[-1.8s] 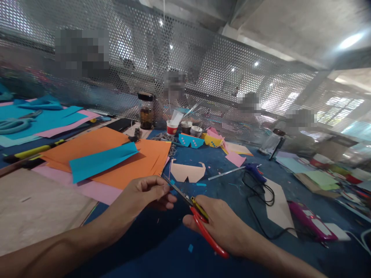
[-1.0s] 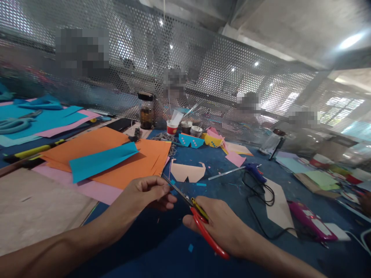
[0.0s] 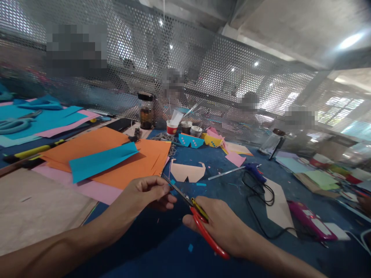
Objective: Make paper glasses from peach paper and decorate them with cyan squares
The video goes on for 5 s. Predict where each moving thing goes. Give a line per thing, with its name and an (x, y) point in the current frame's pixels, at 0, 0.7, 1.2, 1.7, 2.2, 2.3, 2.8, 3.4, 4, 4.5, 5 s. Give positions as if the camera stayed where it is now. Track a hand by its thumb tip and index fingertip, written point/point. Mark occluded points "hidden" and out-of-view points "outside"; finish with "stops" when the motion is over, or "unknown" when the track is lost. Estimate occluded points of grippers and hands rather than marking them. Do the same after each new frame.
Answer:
red and yellow handled scissors: (194, 207) (194, 207) (193, 207) (193, 207) (192, 208) (192, 208) (199, 202) (197, 197) (189, 209) (191, 201) (195, 202)
small cyan paper strip: (172, 185) (172, 184) (171, 185) (170, 185) (171, 188) (171, 189) (166, 178) (175, 197) (179, 228) (183, 218) (170, 178)
left hand: (177, 187)/(169, 193) (177, 186)/(170, 192) (176, 187)/(168, 194) (175, 187)/(168, 193) (174, 189)/(172, 189) (174, 189)/(172, 190) (170, 179)/(164, 182) (177, 201)/(172, 195) (187, 231)/(175, 226) (189, 220)/(175, 226) (175, 181)/(166, 190)
right hand: (182, 219)/(199, 221) (183, 219)/(200, 221) (184, 220)/(201, 223) (182, 220)/(201, 222) (183, 220)/(199, 223) (181, 221)/(199, 223) (186, 213)/(204, 218) (183, 219)/(193, 211) (180, 238)/(186, 229) (182, 226)/(189, 218) (183, 220)/(200, 212)

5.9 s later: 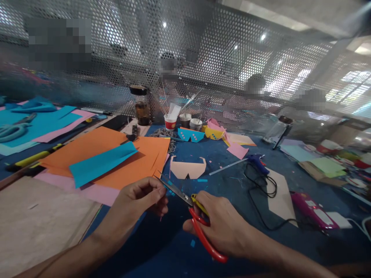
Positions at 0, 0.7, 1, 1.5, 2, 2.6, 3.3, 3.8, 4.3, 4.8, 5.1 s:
red and yellow handled scissors: (193, 207) (193, 208) (193, 208) (193, 208) (193, 208) (193, 208) (193, 208) (192, 208) (198, 200) (192, 213) (194, 206)
small cyan paper strip: (168, 184) (169, 184) (169, 184) (169, 185) (169, 185) (169, 185) (166, 186) (165, 187) (181, 214) (184, 230) (184, 226)
left hand: (170, 189)/(163, 198) (171, 191)/(163, 199) (171, 190)/(163, 199) (170, 190)/(164, 199) (169, 190)/(163, 199) (170, 191)/(163, 200) (170, 191)/(162, 199) (170, 190)/(163, 199) (186, 217)/(175, 220) (189, 232)/(180, 237) (184, 228)/(176, 235)
right hand: (181, 224)/(199, 216) (181, 226)/(200, 218) (181, 225)/(200, 220) (182, 228)/(199, 219) (182, 226)/(200, 220) (182, 226)/(201, 221) (182, 225)/(201, 222) (183, 224)/(201, 224) (178, 226)/(194, 217) (180, 243)/(191, 231) (185, 232)/(194, 225)

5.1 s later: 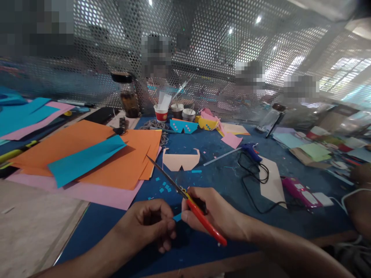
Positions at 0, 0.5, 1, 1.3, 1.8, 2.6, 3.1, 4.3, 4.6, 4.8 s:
red and yellow handled scissors: (187, 198) (188, 194) (186, 199) (184, 201) (184, 204) (183, 204) (183, 204) (188, 190) stops
small cyan paper strip: (177, 218) (175, 209) (152, 180) (154, 177) (155, 180) (156, 181) (156, 181) (167, 199) (175, 211) (175, 210)
left hand: (178, 220)/(169, 226) (178, 211)/(167, 215) (154, 180)/(148, 190) (155, 183)/(149, 191) (156, 185)/(148, 192) (155, 184)/(148, 192) (157, 184)/(149, 192) (170, 197)/(162, 206) (179, 211)/(171, 218) (178, 212)/(171, 216)
right hand: (178, 224)/(187, 216) (176, 218)/(189, 211) (179, 220)/(192, 208) (178, 222)/(192, 210) (173, 223)/(192, 215) (171, 223)/(192, 216) (171, 224)/(192, 218) (173, 210)/(185, 207) (170, 218)/(180, 210) (172, 216)/(182, 209)

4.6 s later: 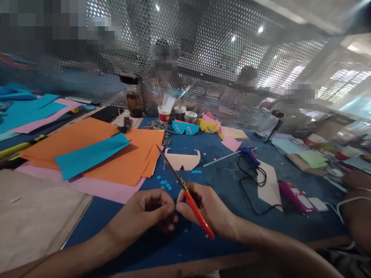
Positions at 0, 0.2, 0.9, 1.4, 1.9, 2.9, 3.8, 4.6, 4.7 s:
red and yellow handled scissors: (187, 192) (188, 189) (188, 189) (183, 197) (188, 188) (187, 194) (186, 199) stops
small cyan paper strip: (176, 207) (176, 206) (175, 202) (176, 203) (176, 204) (164, 183) (157, 180) stops
left hand: (180, 206)/(172, 214) (179, 207)/(172, 212) (180, 207)/(172, 208) (181, 220)/(171, 219) (182, 206)/(173, 210) (166, 182)/(161, 188) (161, 185)/(157, 187) stops
right hand: (171, 213)/(180, 207) (173, 211)/(182, 206) (172, 212)/(183, 206) (170, 221)/(179, 212) (177, 207)/(182, 207) (176, 211)/(190, 201) (176, 215)/(191, 206) (176, 214)/(194, 208) (176, 214)/(193, 208)

